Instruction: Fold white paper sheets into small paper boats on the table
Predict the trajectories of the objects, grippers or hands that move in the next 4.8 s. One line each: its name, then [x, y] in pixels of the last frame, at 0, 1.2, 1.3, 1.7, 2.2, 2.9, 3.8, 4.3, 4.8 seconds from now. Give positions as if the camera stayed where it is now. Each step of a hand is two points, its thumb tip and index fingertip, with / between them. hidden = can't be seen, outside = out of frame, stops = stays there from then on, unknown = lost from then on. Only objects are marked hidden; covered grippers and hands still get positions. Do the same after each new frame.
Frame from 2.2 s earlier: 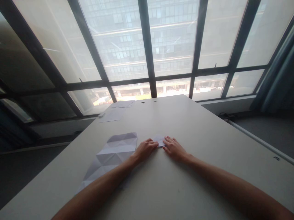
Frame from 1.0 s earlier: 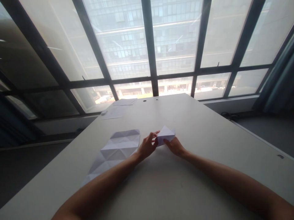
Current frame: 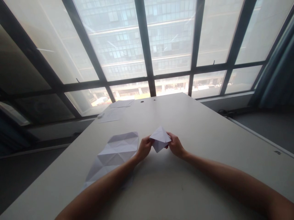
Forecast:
left hand: [156, 137]/[158, 140] [154, 143]/[157, 131] [152, 142]/[157, 131] [155, 142]/[154, 130] [155, 138]/[153, 132] [159, 146]/[161, 146] [161, 147]/[162, 142] [161, 147]/[161, 143] [159, 143]/[163, 139]
right hand: [167, 139]/[161, 136] [171, 142]/[163, 135] [171, 142]/[163, 135] [169, 142]/[161, 133] [163, 144]/[159, 137] [162, 144]/[162, 146] [162, 146]/[161, 149] [162, 148]/[161, 151] [162, 144]/[160, 144]

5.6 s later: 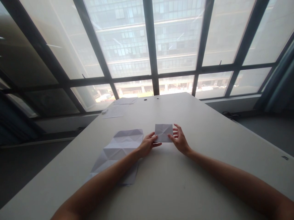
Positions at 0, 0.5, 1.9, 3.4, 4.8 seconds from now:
left hand: [159, 136]/[160, 133] [161, 139]/[161, 133] [162, 139]/[151, 125] [163, 143]/[164, 144] [163, 142]/[161, 131]
right hand: [169, 135]/[174, 125] [172, 133]/[175, 124] [166, 138]/[166, 139] [164, 143]/[164, 140] [165, 141]/[163, 135]

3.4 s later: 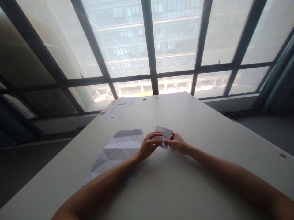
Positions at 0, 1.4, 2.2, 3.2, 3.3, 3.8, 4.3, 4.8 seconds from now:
small folded white paper: [164, 136] [161, 136] [160, 138] [163, 139] [165, 139] [167, 144] stops
left hand: [162, 143]/[164, 143] [162, 142]/[160, 131] [155, 132]/[152, 127] [163, 145]/[161, 135] [161, 143]/[161, 135] [162, 145]/[166, 137] stops
right hand: [164, 142]/[164, 139] [165, 140]/[162, 134] [165, 140]/[168, 126] [167, 144]/[166, 135] [169, 142]/[166, 136] [170, 141]/[167, 140] [169, 144]/[164, 136] [172, 140]/[166, 136]

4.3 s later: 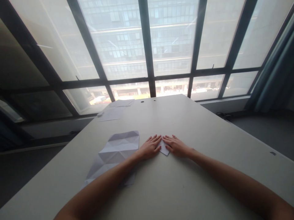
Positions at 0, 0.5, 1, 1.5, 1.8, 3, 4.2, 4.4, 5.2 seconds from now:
left hand: [161, 147]/[163, 137] [159, 146]/[163, 138] [159, 145]/[163, 137] [162, 147]/[167, 138] [161, 148]/[167, 143] [164, 151]/[166, 144] [157, 140]/[158, 137] [158, 142]/[162, 139] [160, 146]/[158, 136]
right hand: [166, 146]/[161, 138] [170, 141]/[164, 138] [167, 146]/[160, 143] [168, 143]/[162, 137] [174, 138]/[172, 131] [170, 138]/[165, 136] [170, 138]/[168, 134] [170, 139]/[168, 137] [166, 147]/[167, 136]

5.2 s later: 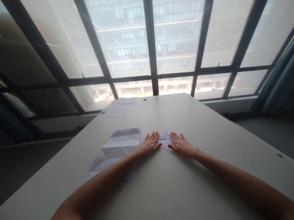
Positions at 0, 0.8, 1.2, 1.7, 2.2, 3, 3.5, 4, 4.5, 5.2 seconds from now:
left hand: [161, 144]/[160, 135] [160, 143]/[162, 136] [161, 143]/[163, 135] [162, 145]/[164, 137] [162, 144]/[164, 137] [157, 140]/[159, 135] [157, 137]/[161, 134] [160, 142]/[164, 140] [162, 144]/[164, 142] [160, 142]/[161, 138]
right hand: [167, 145]/[169, 135] [170, 143]/[175, 135] [182, 133]/[180, 123] [168, 143]/[163, 137] [166, 143]/[163, 137] [168, 142]/[165, 136] [169, 142]/[165, 136] [171, 139]/[169, 134] [173, 139]/[171, 132] [171, 139]/[170, 136]

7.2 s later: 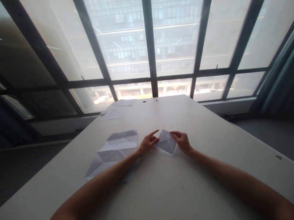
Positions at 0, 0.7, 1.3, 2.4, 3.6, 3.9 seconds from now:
small folded white paper: [166, 142] [164, 138] [164, 136] [166, 146] [163, 153] [165, 147]
left hand: [160, 138]/[159, 130] [160, 139]/[159, 132] [159, 138]/[160, 134] [164, 146]/[163, 147] [164, 147]/[156, 153] [164, 145]/[163, 150]
right hand: [171, 134]/[169, 133] [169, 137]/[169, 131] [169, 137]/[168, 133] [166, 141]/[167, 144] [165, 140]/[170, 146] [169, 135]/[171, 142]

